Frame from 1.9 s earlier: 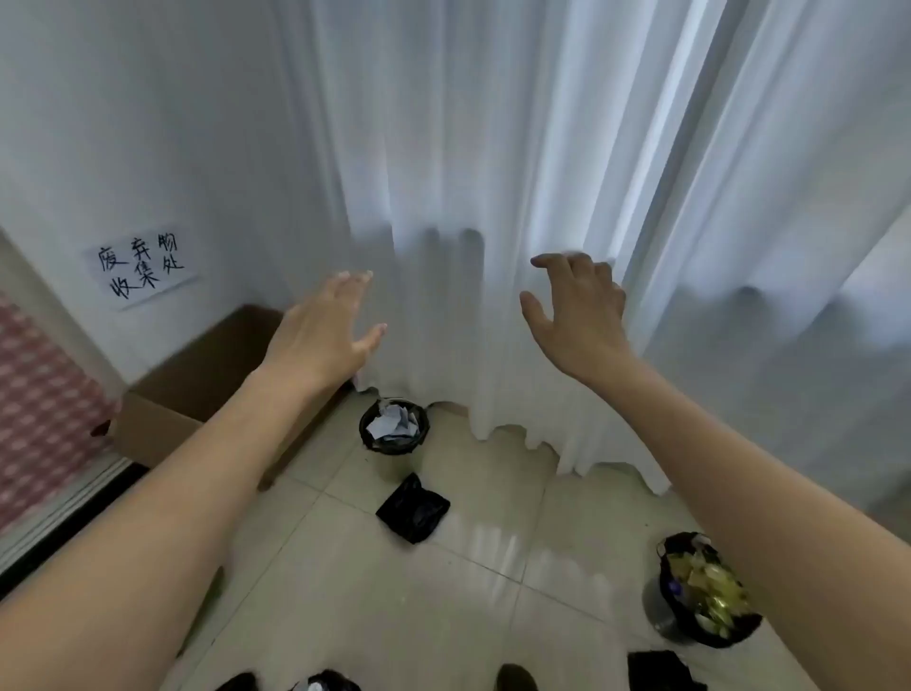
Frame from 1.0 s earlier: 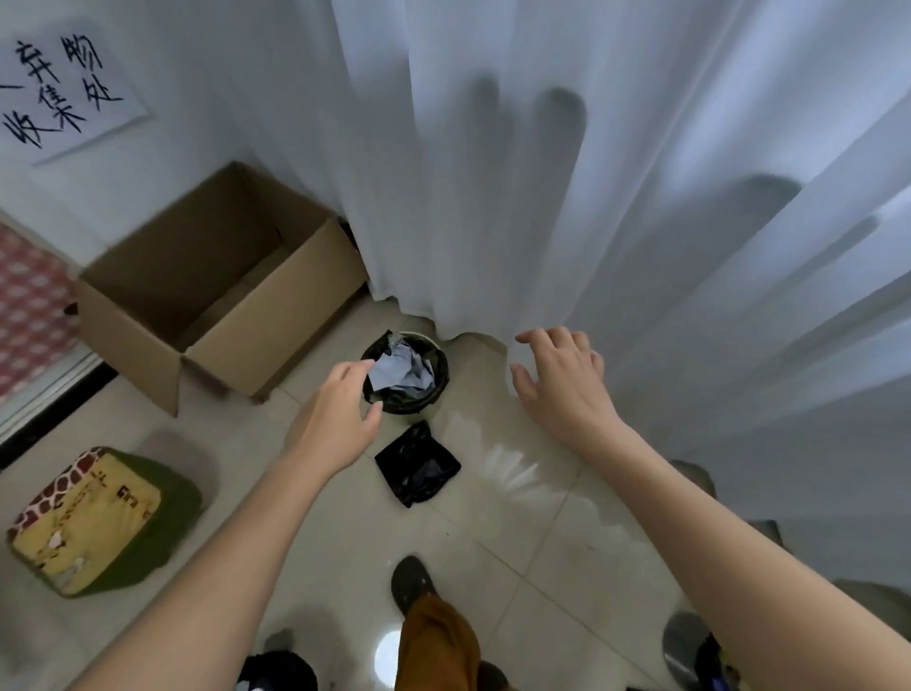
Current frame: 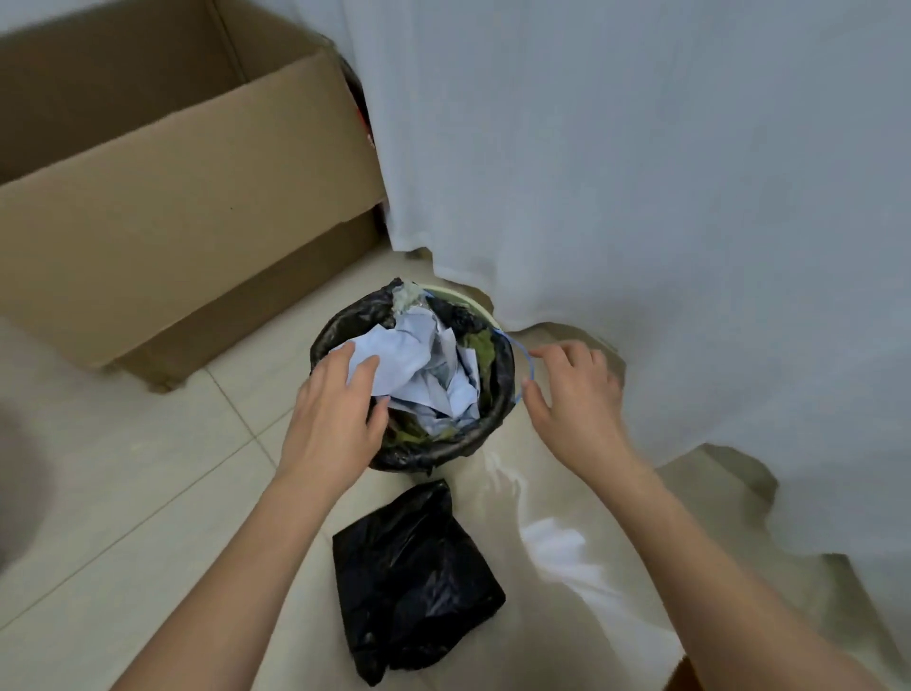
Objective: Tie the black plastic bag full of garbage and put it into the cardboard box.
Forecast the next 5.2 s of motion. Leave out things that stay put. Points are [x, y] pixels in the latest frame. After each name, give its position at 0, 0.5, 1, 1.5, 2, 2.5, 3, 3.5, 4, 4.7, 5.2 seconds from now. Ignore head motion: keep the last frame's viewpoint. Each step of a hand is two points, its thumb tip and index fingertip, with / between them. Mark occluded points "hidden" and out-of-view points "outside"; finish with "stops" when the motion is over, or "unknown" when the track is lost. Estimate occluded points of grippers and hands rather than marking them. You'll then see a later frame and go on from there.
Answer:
full black garbage bag with blue drawstring: [417, 376] [417, 376] [415, 380] [413, 382] [415, 383] [422, 384] [423, 380] [422, 386] [433, 405] [433, 414] [428, 408]
left hand: [380, 402]/[368, 364] [361, 396]/[336, 359] [324, 397]/[312, 363] [336, 403]/[307, 396] [312, 406]/[320, 388] [325, 366]/[323, 365] [327, 343]/[327, 345] [337, 296]/[327, 323] [447, 355]/[411, 270] [419, 317]/[441, 356] [409, 325]/[418, 327]
right hand: [530, 374]/[534, 351] [506, 357]/[515, 336] [502, 370]/[509, 361] [501, 334]/[494, 344] [495, 329]/[489, 341] [500, 336]/[500, 347] [509, 277]/[503, 291] [519, 258]/[505, 258] [470, 268]/[458, 258] [439, 326]/[422, 311] [462, 305]/[456, 296]

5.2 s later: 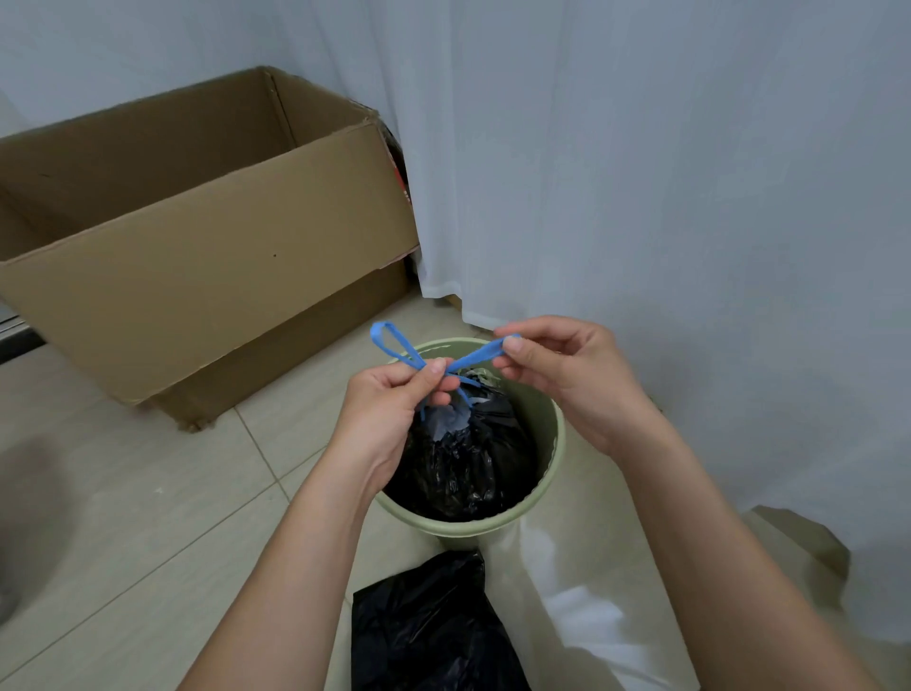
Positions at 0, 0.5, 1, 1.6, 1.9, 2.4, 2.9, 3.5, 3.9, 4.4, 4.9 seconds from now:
full black garbage bag with blue drawstring: [463, 452] [461, 458] [464, 456] [463, 443] [462, 444] [473, 458] [475, 468] stops
left hand: [444, 364]/[454, 366] [449, 399]/[449, 382] [447, 386]/[444, 379] [428, 381]/[431, 397] [397, 399]/[401, 417] [428, 379]/[423, 387] [474, 408]/[478, 389] [484, 396]/[496, 398] [472, 387]/[477, 389] [479, 394]/[478, 394] [471, 413]/[460, 387]
right hand: [500, 343]/[495, 335] [477, 375]/[446, 364] [463, 361]/[463, 421] [498, 353]/[491, 363] [547, 354]/[535, 365] [531, 354]/[527, 364] [503, 345]/[498, 358] [492, 374]/[474, 374] [501, 391]/[499, 389] [474, 409]/[486, 398] [478, 410]/[474, 397]

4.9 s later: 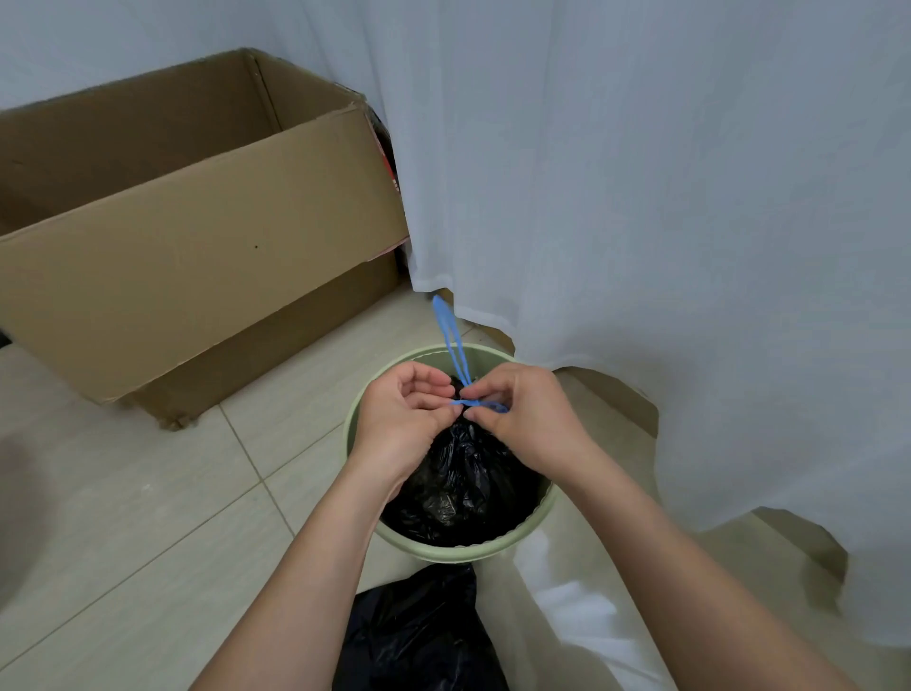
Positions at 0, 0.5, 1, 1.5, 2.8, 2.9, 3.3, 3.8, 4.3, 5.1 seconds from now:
full black garbage bag with blue drawstring: [461, 476] [460, 475] [463, 475] [456, 471] [456, 464] [456, 464] [458, 462] [463, 443] [465, 404] hidden
left hand: [458, 414]/[446, 387] [451, 400]/[442, 382] [447, 410]/[468, 404] [445, 411]/[447, 411] [416, 425]/[422, 384] [417, 427]/[421, 388] [410, 425]/[411, 413] [406, 393]/[407, 390] [388, 351]/[396, 342] unknown
right hand: [466, 410]/[462, 396] [474, 403]/[458, 398] [473, 407]/[464, 386] [491, 408]/[476, 406] [485, 455]/[510, 413] [484, 470]/[506, 421] [505, 460]/[546, 459] [521, 408]/[523, 409] [531, 343]/[536, 333] unknown

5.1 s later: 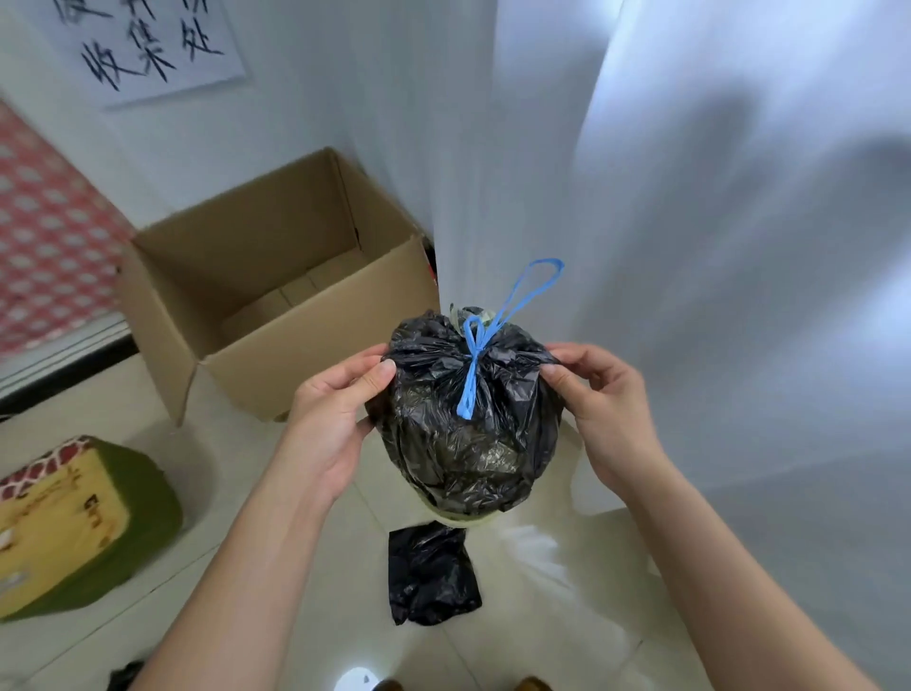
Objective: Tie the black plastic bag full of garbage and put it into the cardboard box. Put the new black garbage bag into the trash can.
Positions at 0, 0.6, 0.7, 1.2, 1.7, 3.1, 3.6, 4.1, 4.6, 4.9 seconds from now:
full black garbage bag with blue drawstring: [465, 413] [233, 392] [159, 370] outside [145, 116] [319, 239] [329, 242] stops
left hand: [396, 369]/[395, 359] [17, 275]/[49, 268] outside outside [49, 45]/[45, 35] [286, 222]/[283, 217] [308, 230]/[294, 199] [302, 239]/[296, 199] [305, 285]/[304, 238] [362, 357]/[368, 305]
right hand: [541, 369]/[543, 363] [348, 260]/[346, 255] [276, 239]/[259, 224] [79, 104]/[29, 74] [192, 48]/[177, 28] [338, 216]/[335, 211] [330, 230]/[339, 198] [338, 234]/[344, 200] [366, 291]/[391, 260] [430, 357]/[460, 326]

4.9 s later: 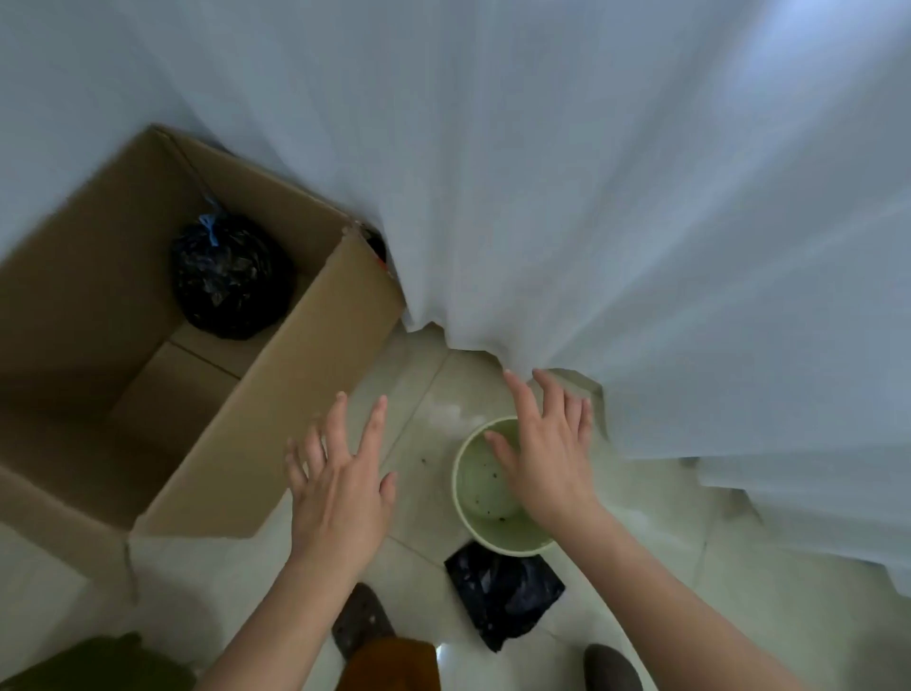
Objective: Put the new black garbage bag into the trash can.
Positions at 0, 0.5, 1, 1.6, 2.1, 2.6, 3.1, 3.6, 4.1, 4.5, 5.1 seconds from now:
new empty black garbage bag: [503, 593] [503, 593] [503, 593] [503, 593] [514, 614] [524, 640] [529, 568] [550, 574] [550, 575] [539, 574] [541, 576]
left hand: [398, 465]/[375, 390] [624, 650]/[583, 576] outside [506, 624]/[478, 596] [499, 629]/[477, 600] [511, 631]/[493, 600] [522, 602]/[510, 571] [563, 585]/[524, 536] [537, 557]/[520, 545] [537, 557]/[534, 551] [514, 553]/[523, 553]
right hand: [491, 425]/[513, 367] [733, 585]/[734, 521] outside/[660, 657] [540, 602]/[534, 568] [533, 599]/[525, 596] [548, 592]/[554, 603] [544, 535]/[533, 516] [555, 525]/[560, 528] [566, 537]/[561, 514] [555, 532]/[552, 526] [554, 546]/[563, 532]

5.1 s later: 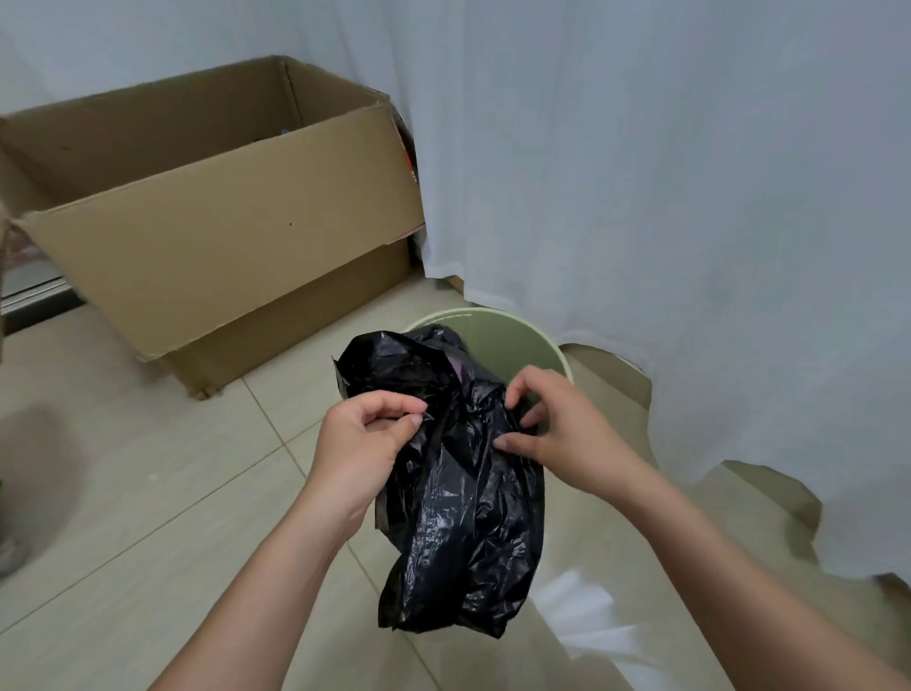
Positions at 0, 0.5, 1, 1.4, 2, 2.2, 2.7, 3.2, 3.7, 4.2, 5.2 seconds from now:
new empty black garbage bag: [453, 477] [488, 448] [529, 460] [537, 421] [512, 342] [513, 372] [475, 391] [470, 399] [483, 394] [466, 390] [462, 346]
left hand: [419, 416]/[428, 404] [437, 417]/[436, 394] [503, 422]/[488, 379] [489, 371]/[485, 349] [454, 393]/[410, 321] [444, 374]/[427, 343] [394, 355]/[395, 383] [387, 362]/[377, 374] [414, 346]/[408, 364] [380, 360]/[380, 379] [362, 331]/[369, 303]
right hand: [491, 441]/[508, 407] [555, 370]/[553, 381] [585, 381]/[585, 383] [619, 363]/[609, 353] [589, 352]/[604, 325] [594, 360]/[595, 346] [557, 373]/[553, 392] [558, 363]/[557, 376] [558, 366]/[560, 383] [540, 346]/[532, 355] [572, 329]/[582, 319]

